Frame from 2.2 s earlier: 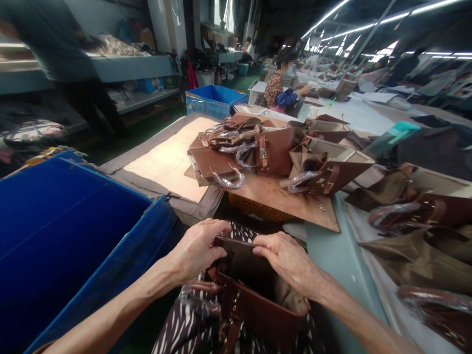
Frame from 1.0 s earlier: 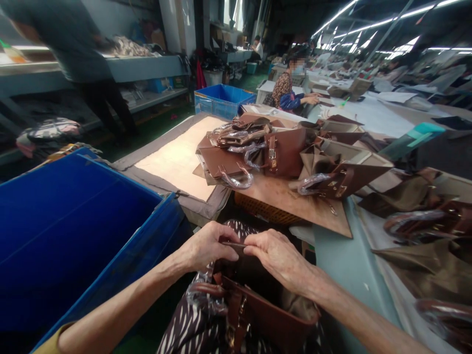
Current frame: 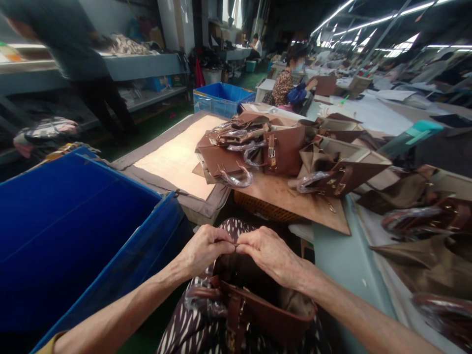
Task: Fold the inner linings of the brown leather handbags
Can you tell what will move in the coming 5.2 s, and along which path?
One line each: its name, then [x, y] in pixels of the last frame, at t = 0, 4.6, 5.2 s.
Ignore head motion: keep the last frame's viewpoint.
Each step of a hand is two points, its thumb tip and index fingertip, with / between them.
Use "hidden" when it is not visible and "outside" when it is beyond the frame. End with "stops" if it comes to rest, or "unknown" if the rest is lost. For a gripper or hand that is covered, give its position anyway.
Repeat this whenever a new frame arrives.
brown leather handbag: [258, 307] [153, 150] [153, 150]
brown leather handbag: [221, 159] [233, 194] [254, 236]
left hand: [232, 248]/[232, 256] [220, 165]/[217, 170] [231, 267]/[211, 205]
right hand: [240, 247]/[245, 261] [243, 232]/[236, 210] [326, 242]/[322, 238]

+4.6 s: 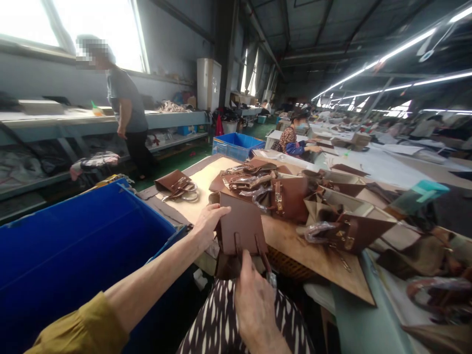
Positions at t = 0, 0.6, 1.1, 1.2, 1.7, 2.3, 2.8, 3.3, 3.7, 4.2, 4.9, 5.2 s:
brown leather handbag: [242, 234] [258, 278] [250, 311] [240, 339] outside [252, 351] outside outside outside outside outside outside
left hand: [234, 207]/[231, 211] [237, 301]/[226, 240] [223, 242]/[238, 213] [241, 274]/[262, 240] [228, 311]/[261, 314] [248, 290]/[274, 291] [230, 311]/[259, 333] [263, 303]/[281, 294] [275, 309]/[283, 303] [286, 312]/[281, 314] [279, 308]/[274, 312] [277, 303]/[273, 307]
right hand: [249, 274]/[244, 250] [317, 287]/[318, 287] unknown

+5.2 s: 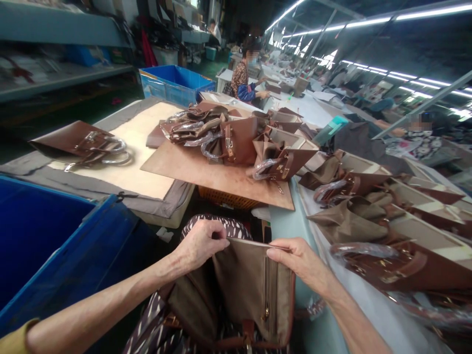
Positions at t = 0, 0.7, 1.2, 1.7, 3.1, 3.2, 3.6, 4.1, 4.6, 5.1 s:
left hand: [227, 241]/[223, 246] [226, 241]/[224, 248] [226, 242]/[224, 250] [225, 243]/[223, 250] [209, 254]/[216, 246] [213, 250]/[215, 247] [210, 248]/[215, 250] [222, 249]/[216, 252] [224, 240]/[218, 250] [219, 240]/[224, 245]
right hand: [268, 252]/[270, 264] [269, 250]/[263, 247] [258, 251]/[257, 254] [254, 246]/[256, 254] [255, 245]/[254, 252] [256, 245]/[255, 251] [257, 246]/[258, 255] [258, 247]/[256, 255] [259, 248]/[257, 257] [250, 251]/[251, 246]

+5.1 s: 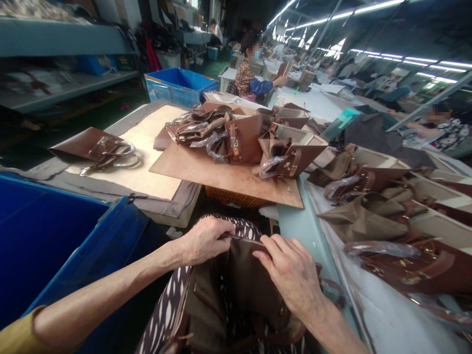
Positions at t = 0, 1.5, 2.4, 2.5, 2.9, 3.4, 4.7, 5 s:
brown leather handbag: [237, 298] [246, 303] [242, 298] [240, 299] [241, 300] [248, 303] [224, 278] [224, 276]
left hand: [227, 239]/[232, 244] [234, 254]/[241, 241] [222, 242]/[233, 237] [225, 242]/[235, 236] [225, 245]/[237, 234] [215, 279]/[222, 219] [202, 241]/[211, 232] [202, 235]/[207, 230]
right hand: [259, 250]/[260, 245] [243, 246]/[239, 249] [241, 246]/[240, 247] [240, 245]/[237, 245] [240, 241]/[233, 244] [240, 243]/[222, 241] [237, 238]/[234, 237] [236, 235]/[235, 235]

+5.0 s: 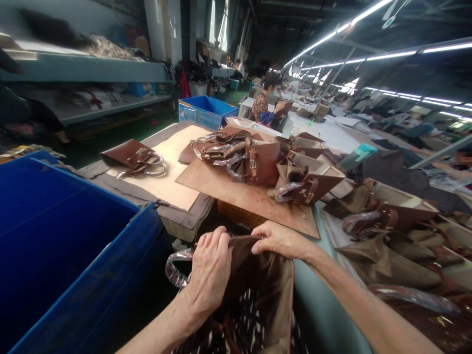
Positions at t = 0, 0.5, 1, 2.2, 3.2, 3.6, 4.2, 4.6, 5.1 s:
brown leather handbag: [243, 292] [244, 288] [236, 291] [235, 284] [246, 292] [250, 307] [251, 314] [249, 316] [247, 318]
left hand: [224, 248]/[229, 243] [231, 245]/[237, 245] [230, 257]/[234, 264] [226, 236]/[227, 244] [235, 245]/[241, 255] [243, 254]/[240, 269] [220, 277]/[226, 267] [221, 274]/[220, 279] [218, 273]/[215, 282]
right hand: [256, 253]/[254, 253] [253, 248]/[251, 248] [247, 252]/[247, 250] [242, 237]/[250, 247] [254, 246]/[252, 251] [252, 254]/[249, 255] [242, 257]/[250, 267] [241, 257]/[251, 269] [235, 262]/[242, 268]

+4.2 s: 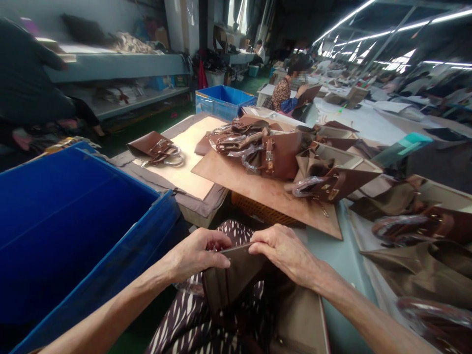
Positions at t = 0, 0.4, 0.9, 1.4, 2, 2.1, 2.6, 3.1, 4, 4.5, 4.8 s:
brown leather handbag: [258, 303] [256, 305] [254, 306] [252, 309] [250, 309] [250, 309] [255, 310] [275, 314] [266, 249] [270, 252] [236, 271]
left hand: [229, 264]/[236, 256] [231, 261]/[229, 266] [227, 259]/[225, 268] [232, 265]/[233, 266] [217, 261]/[218, 266] [215, 258]/[217, 266] [221, 258]/[224, 271] [272, 241]/[272, 249] [239, 234]/[236, 221] [217, 232]/[229, 225] [191, 237]/[213, 237]
right hand: [252, 247]/[260, 258] [251, 248]/[261, 260] [245, 251]/[252, 259] [237, 252]/[245, 262] [236, 250]/[245, 262] [236, 250]/[245, 261] [229, 256]/[235, 267] [257, 265]/[251, 266] unknown

